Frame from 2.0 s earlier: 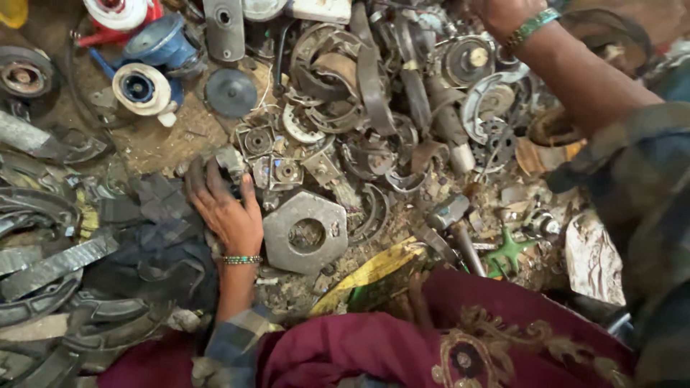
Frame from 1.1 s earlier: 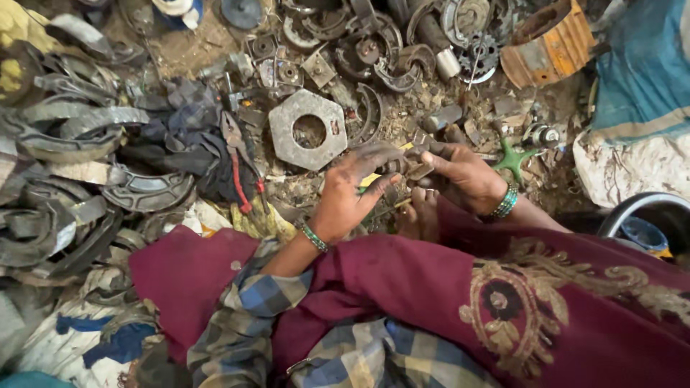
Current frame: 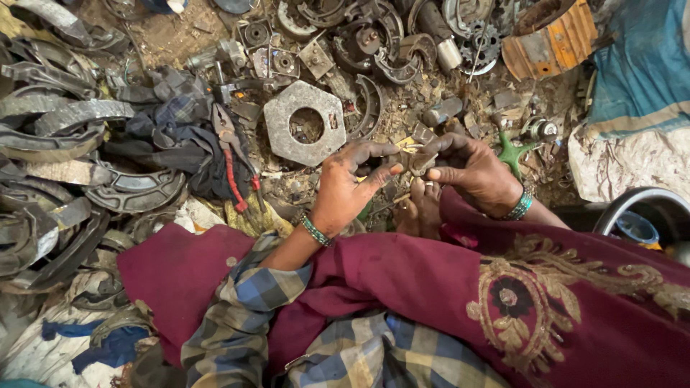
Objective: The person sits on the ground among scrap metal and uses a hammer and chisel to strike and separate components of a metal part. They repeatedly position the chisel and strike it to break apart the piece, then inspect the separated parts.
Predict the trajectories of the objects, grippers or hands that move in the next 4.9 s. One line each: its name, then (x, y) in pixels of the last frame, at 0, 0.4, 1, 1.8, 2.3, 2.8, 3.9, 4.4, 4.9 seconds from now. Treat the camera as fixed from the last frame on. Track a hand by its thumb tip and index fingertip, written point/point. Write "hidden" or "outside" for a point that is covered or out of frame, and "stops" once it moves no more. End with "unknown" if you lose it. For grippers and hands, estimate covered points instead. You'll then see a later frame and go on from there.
small metal valve fitting: (417, 161) (417, 160) (415, 162) (416, 166) (422, 159) (427, 154) (421, 160) (416, 156) (352, 164)
left hand: (398, 169)/(394, 149) (395, 163)/(390, 152) (397, 162)/(388, 157) (405, 179)/(396, 156) (396, 195)/(410, 173) (399, 200)/(419, 180) (395, 175)/(401, 160) (417, 202)/(409, 129) (367, 189)/(347, 143)
right hand: (432, 175)/(426, 154) (431, 178)/(424, 156) (431, 177)/(430, 155) (431, 174)/(435, 154) (440, 155)/(426, 139) (436, 178)/(431, 157) (442, 163)/(436, 152) (437, 162)/(433, 155) (457, 161)/(448, 148)

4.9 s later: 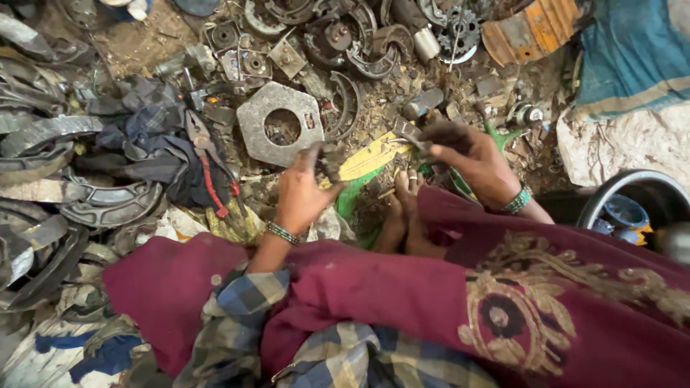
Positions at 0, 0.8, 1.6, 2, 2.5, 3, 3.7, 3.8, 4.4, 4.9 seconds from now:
small metal valve fitting: (330, 162) (313, 145) (315, 141) (309, 138) stops
curved steel blade: (416, 139) (416, 139) (421, 144) (322, 108) (318, 89) (327, 82) (329, 115) (330, 90) (358, 83) (328, 95)
left hand: (346, 187)/(323, 141) (330, 159)/(295, 124) (338, 151)/(294, 119) (340, 136)/(288, 110) (340, 130)/(285, 114) (340, 129)/(287, 117) (338, 133)/(289, 117) (338, 133)/(285, 117) (338, 138)/(289, 122) (337, 137)/(290, 123)
right hand: (434, 154)/(425, 141) (434, 200)/(437, 185) (425, 230)/(428, 200) (374, 145)/(375, 126) (365, 135)/(367, 117) (372, 135)/(376, 116) (368, 133)/(370, 132) (374, 134)/(378, 123) (380, 138)/(382, 125) (371, 142)/(375, 129)

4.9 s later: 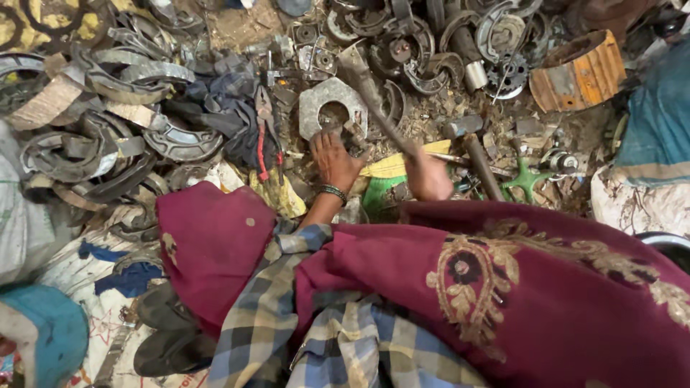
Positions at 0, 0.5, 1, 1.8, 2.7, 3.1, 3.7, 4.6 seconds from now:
small metal valve fitting: (354, 138) (353, 137) (339, 136) (333, 137) (330, 142) (333, 142) (330, 141) (339, 140)
curved steel blade: (376, 107) (393, 130) (384, 128) (372, 117) (371, 117) (371, 118) (375, 127) (365, 142)
left hand: (376, 144)/(338, 122) (363, 141)/(358, 114) (350, 130)/(340, 120) (347, 129)/(331, 124) (346, 128)/(336, 128) (348, 126)/(334, 123) (346, 124)/(334, 126) (352, 151)/(337, 109)
right hand: (405, 158)/(411, 148) (413, 172)/(419, 157) (408, 183)/(412, 166) (400, 175)/(406, 154) (401, 174)/(405, 153) (401, 173)/(407, 154) (404, 177)/(408, 162) (396, 186)/(399, 166)

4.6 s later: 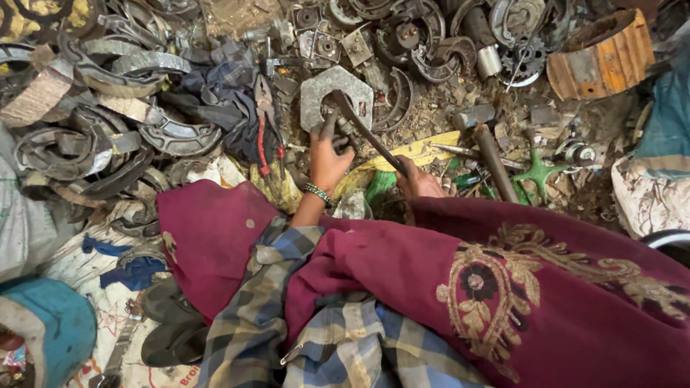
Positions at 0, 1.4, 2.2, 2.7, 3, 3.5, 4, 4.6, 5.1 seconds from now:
small metal valve fitting: (339, 131) (352, 127) (355, 128) stops
curved steel blade: (367, 133) (396, 117) (377, 103) (410, 91) (368, 101) (378, 92) (422, 122) (427, 144) (428, 144)
left hand: (353, 143)/(337, 99) (373, 137)/(341, 107) (378, 135)/(344, 104) (378, 135)/(343, 106) (379, 132)/(346, 102) (383, 133)/(350, 105) (373, 137)/(360, 102) (369, 137)/(360, 103) (371, 142)/(362, 110)
right hand: (398, 178)/(401, 158) (416, 162)/(421, 146) (413, 157)/(420, 144) (424, 148)/(431, 135) (408, 151)/(413, 138) (417, 147)/(423, 132) (444, 172)/(452, 154) (445, 201)/(455, 179) (440, 207)/(452, 183)

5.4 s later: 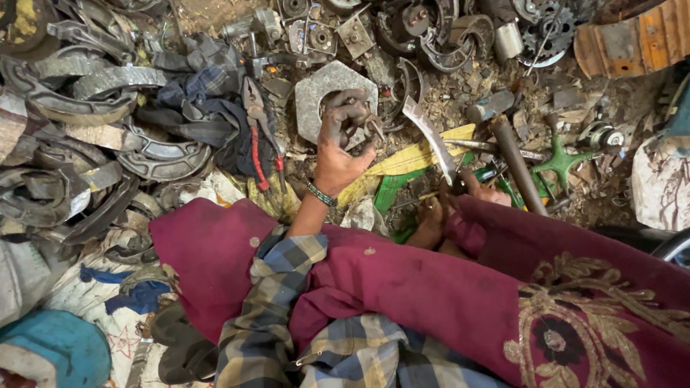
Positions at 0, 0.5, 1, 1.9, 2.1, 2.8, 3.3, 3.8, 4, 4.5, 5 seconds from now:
small metal valve fitting: (360, 126) (346, 107) (344, 105) (337, 120) (331, 120) (247, 122) (307, 67) (355, 101) (365, 101) (375, 105) (374, 105)
curved steel blade: (433, 138) (428, 144) (412, 161) (414, 168) stops
green-handled screwdriver: (472, 180) (472, 180) hidden hidden hidden hidden (666, 105) (567, 196) (527, 178) (509, 176) (512, 172)
left hand: (374, 142)/(363, 111) (362, 124)/(338, 83) (342, 108)/(332, 83) (319, 103)/(336, 84) (316, 103)/(331, 85) (222, 109)/(250, 100) (292, 41)/(314, 45) (323, 66)/(373, 82) (335, 73)/(384, 88) (352, 87)/(387, 89) (357, 86)/(376, 88)
right hand: (451, 208)/(463, 181) (453, 227)/(468, 199) (449, 227)/(464, 198) (467, 228)/(474, 170) (471, 223)/(472, 166) (491, 179)/(483, 151) (471, 234)/(462, 241) (638, 243)/(650, 194) (599, 223)/(589, 171) (570, 212)/(557, 169) (570, 214)/(561, 166)

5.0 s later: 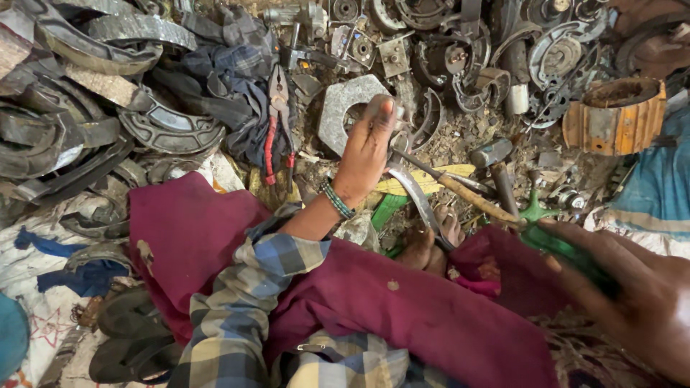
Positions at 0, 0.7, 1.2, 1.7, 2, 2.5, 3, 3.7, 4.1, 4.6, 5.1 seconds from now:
small metal valve fitting: (396, 129) (391, 132) (391, 127) (392, 129) (393, 129) (390, 128) (385, 123) (377, 129) (371, 128) (373, 134) (374, 138)
green-handled screwdriver: (513, 221) (497, 225) (508, 214) (515, 211) (516, 210) (515, 212) (512, 210) (514, 213) (504, 211) (495, 216) (494, 229)
left hand: (388, 109)/(398, 114) (384, 117)/(393, 118) (381, 112)/(389, 113) (383, 116)/(389, 114) (379, 113)/(391, 115) (374, 112)/(389, 109) (366, 109)/(381, 100) (361, 96)/(393, 109) (353, 91)/(373, 107) (360, 102)/(380, 108) (360, 118)/(377, 131)
right hand: (555, 268)/(554, 225) (536, 267)/(520, 223) (533, 245)/(549, 208) (537, 241)/(563, 220) (535, 241)/(579, 209) (535, 236)/(566, 216) (530, 236)/(555, 221) (545, 235)/(566, 213) (536, 251)/(529, 202) (518, 258)/(510, 204) (518, 251)/(512, 228)

